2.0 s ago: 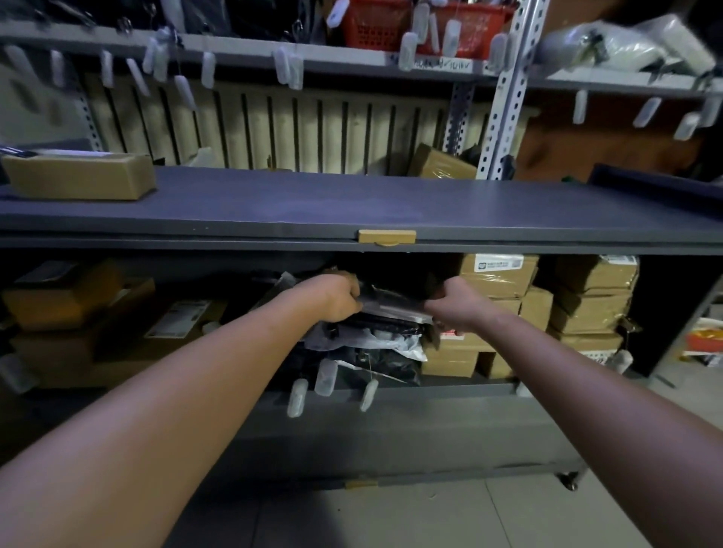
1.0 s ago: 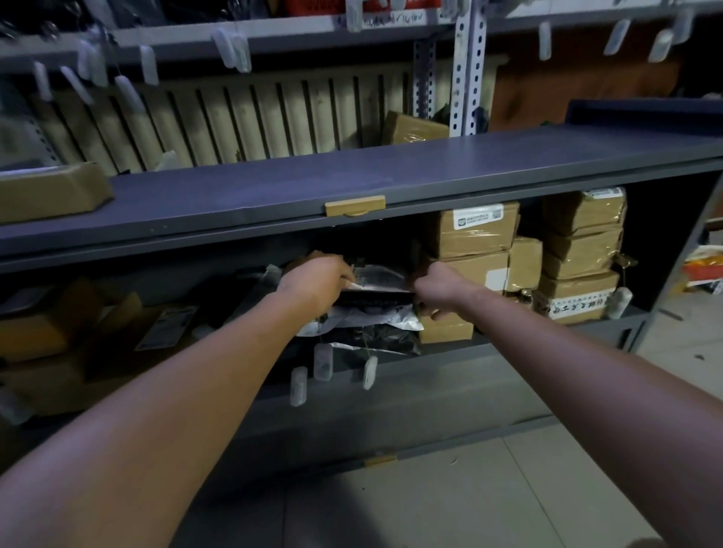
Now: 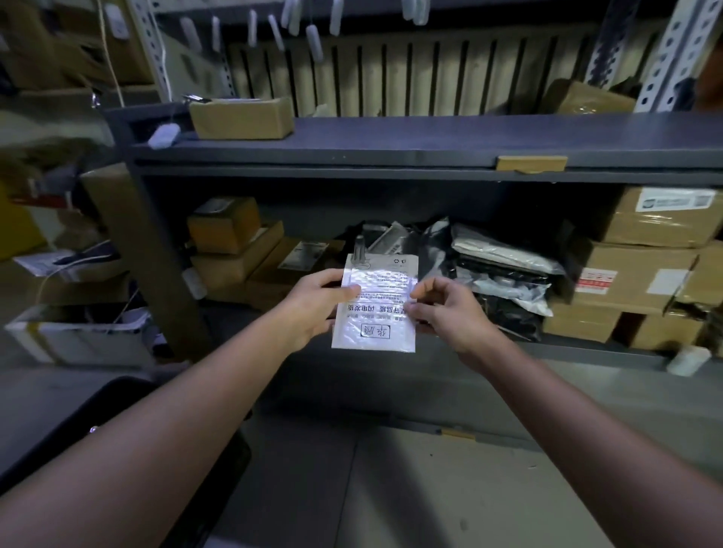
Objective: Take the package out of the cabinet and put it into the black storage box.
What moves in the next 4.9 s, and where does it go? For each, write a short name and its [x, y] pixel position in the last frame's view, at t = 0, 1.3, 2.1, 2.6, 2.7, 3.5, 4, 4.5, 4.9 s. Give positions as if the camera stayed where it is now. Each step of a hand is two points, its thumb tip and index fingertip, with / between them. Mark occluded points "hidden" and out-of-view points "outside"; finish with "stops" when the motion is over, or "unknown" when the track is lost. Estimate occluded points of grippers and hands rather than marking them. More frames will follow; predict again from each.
small white mailer with clip tag: [376, 302] [342, 292] [358, 309] [349, 333] [346, 325] [325, 314] [310, 297] [344, 276] [318, 279]
left hand: [360, 289]/[360, 277] [305, 298]/[312, 298] [316, 329]/[327, 302] [324, 296]/[346, 270] [309, 282]/[324, 242] [303, 325]/[311, 310] [302, 300]/[289, 283] [303, 310]/[297, 308] [310, 300]/[315, 292]
right hand: [407, 308]/[414, 300] [371, 300]/[362, 308] [393, 293]/[410, 275] [366, 321]/[361, 314] [370, 313]/[364, 308] [379, 299]/[371, 298] [341, 355]/[329, 317] [369, 295]/[363, 294] [336, 311]/[343, 308]

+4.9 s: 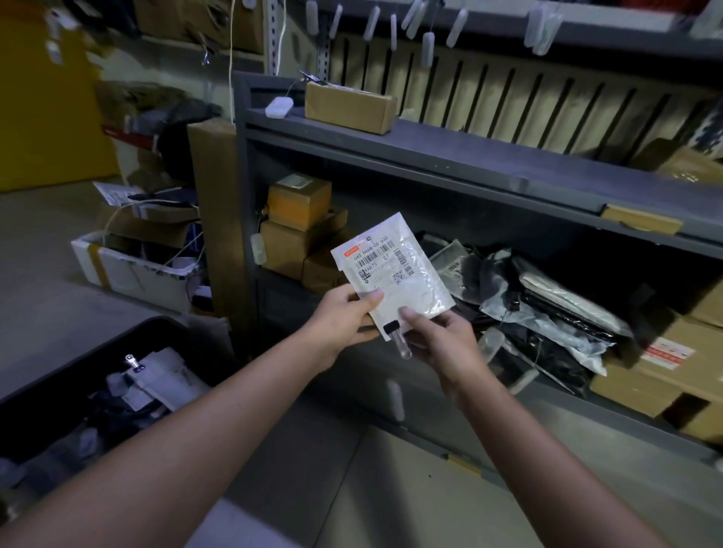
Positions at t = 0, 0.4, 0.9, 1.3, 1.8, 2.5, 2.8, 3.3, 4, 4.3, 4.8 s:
small white mailer with clip tag: [392, 276] [359, 284] [226, 274] [159, 296] [153, 353] [163, 373] stops
left hand: [380, 294]/[384, 287] [342, 288]/[345, 279] [204, 278]/[205, 275] [137, 303]/[133, 303] [138, 363]/[138, 363] [147, 377]/[148, 382] [132, 377]/[127, 385] [207, 308]/[199, 311] [448, 270]/[445, 272] [522, 267]/[508, 277] [542, 274]/[521, 275]
right hand: [402, 311]/[407, 310] [388, 297]/[386, 290] [257, 281]/[258, 278] [191, 296]/[194, 289] [177, 349]/[177, 341] [183, 367]/[186, 365] [187, 358]/[196, 356] [277, 296]/[289, 303] [534, 297]/[543, 310] [619, 310]/[629, 330] [607, 326]/[608, 331]

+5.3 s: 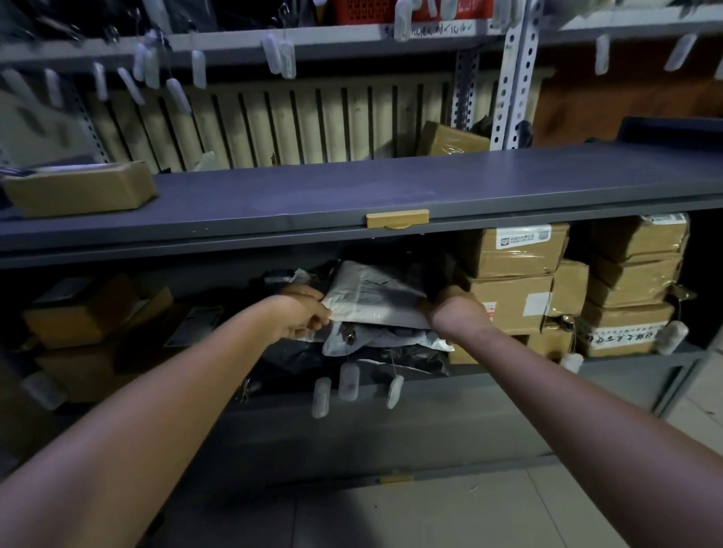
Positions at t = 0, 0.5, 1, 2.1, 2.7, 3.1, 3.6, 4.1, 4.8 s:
large white padded mailer: [377, 295] [368, 306] [270, 346] [180, 420] [223, 452] [171, 473] [173, 449] [201, 422] [185, 478]
left hand: [329, 316]/[327, 300] [338, 315]/[329, 324] [219, 400]/[219, 367] [122, 483]/[121, 437] [123, 492]/[112, 471] [85, 450]/[120, 461] [98, 452]/[119, 436] [151, 472]/[161, 428] [76, 501]/[96, 479]
right hand: [416, 300]/[431, 311] [399, 308]/[409, 311] [309, 378]/[323, 368] [248, 427]/[244, 425] [234, 442]/[227, 445] [226, 451]/[223, 416] [232, 447]/[229, 408] [263, 341]/[230, 402] [240, 460]/[224, 446]

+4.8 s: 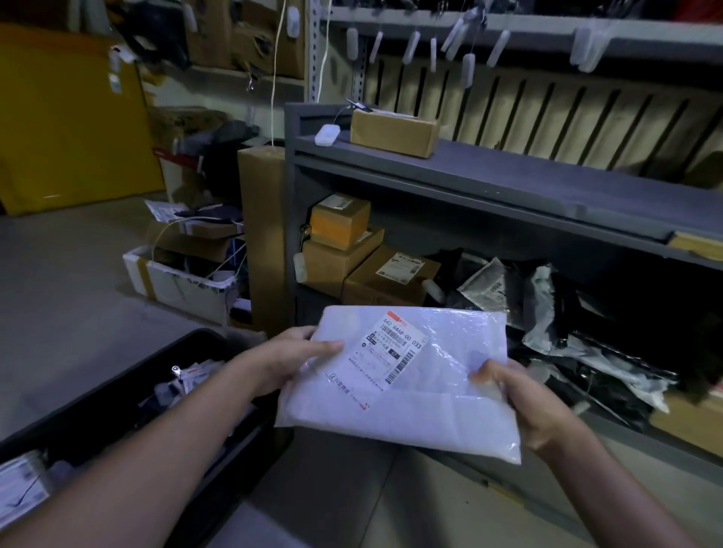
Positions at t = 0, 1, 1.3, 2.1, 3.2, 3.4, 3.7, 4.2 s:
large white padded mailer: [404, 376] [344, 320] [288, 330] [190, 370] [195, 388] [190, 387] [199, 381] [199, 381]
left hand: [351, 349]/[340, 342] [310, 281]/[275, 210] [259, 336]/[253, 322] [167, 378]/[161, 371] [177, 401]/[170, 400] [165, 394]/[159, 403] [155, 389]/[147, 398] [203, 339]/[196, 343]
right hand: [474, 387]/[448, 370] [386, 316]/[382, 304] [342, 318]/[337, 310] [228, 341]/[233, 336] [227, 366]/[226, 364] [223, 363]/[223, 362] [223, 364]/[226, 363] [252, 324]/[261, 326]

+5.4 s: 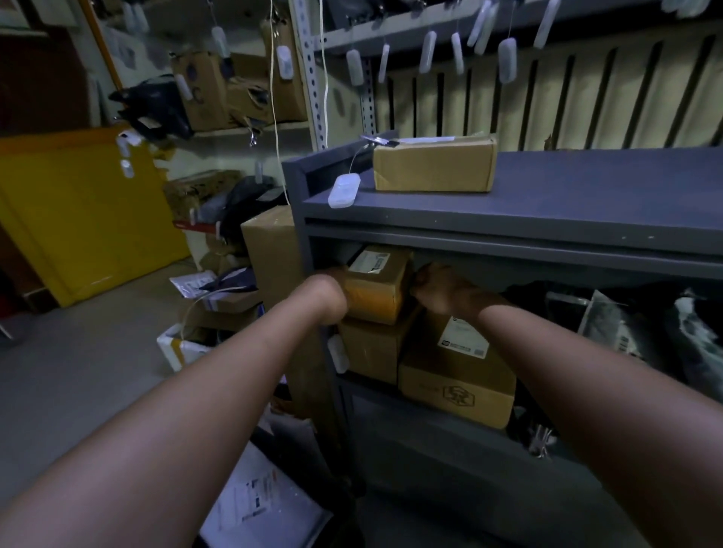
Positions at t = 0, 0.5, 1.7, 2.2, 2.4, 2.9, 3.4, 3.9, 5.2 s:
small cardboard box with orange tape: [376, 284] [388, 286] outside [475, 540] outside [510, 501] [467, 522] outside [427, 502]
left hand: [334, 313]/[331, 299] [348, 287]/[359, 281] outside/[457, 547] [451, 510]/[454, 532] [464, 519]/[463, 541] [460, 538]/[463, 495] outside/[453, 493] [470, 531]/outside [377, 495]/[406, 508]
right hand: [406, 284]/[413, 292] [405, 267]/[415, 280] [538, 541]/[519, 534] outside/[516, 510] outside/[520, 502] outside/[531, 540] outside outside outside/[572, 458]

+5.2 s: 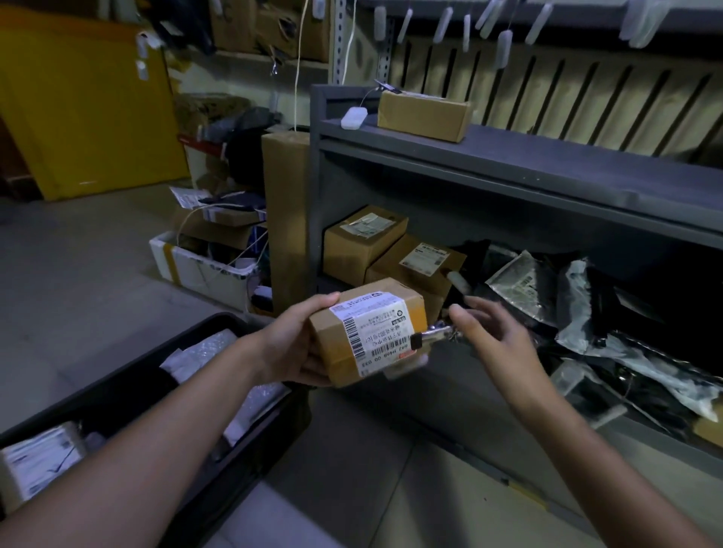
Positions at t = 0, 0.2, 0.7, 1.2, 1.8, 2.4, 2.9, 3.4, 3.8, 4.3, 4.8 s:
small cardboard box with orange tape: [369, 331] [383, 369] [364, 307] [249, 291] [197, 302] [193, 291] [104, 320] [39, 395] [15, 446] [1, 457] [7, 454]
left hand: [341, 297]/[356, 329] [363, 323]/[365, 356] [316, 284]/[336, 304] [234, 275]/[257, 297] [176, 330]/[152, 247] [186, 298]/[189, 295] [90, 318]/[111, 345] [13, 390]/[10, 378] outside outside outside
right hand: [455, 311]/[459, 296] [417, 338]/[412, 311] [402, 304]/[368, 312] [292, 281]/[273, 306] [223, 285]/[219, 297] [259, 272]/[240, 284] [119, 325]/[143, 317] [60, 378]/[64, 366] [30, 427]/[29, 415] [19, 431]/[12, 419] [25, 422]/[22, 419]

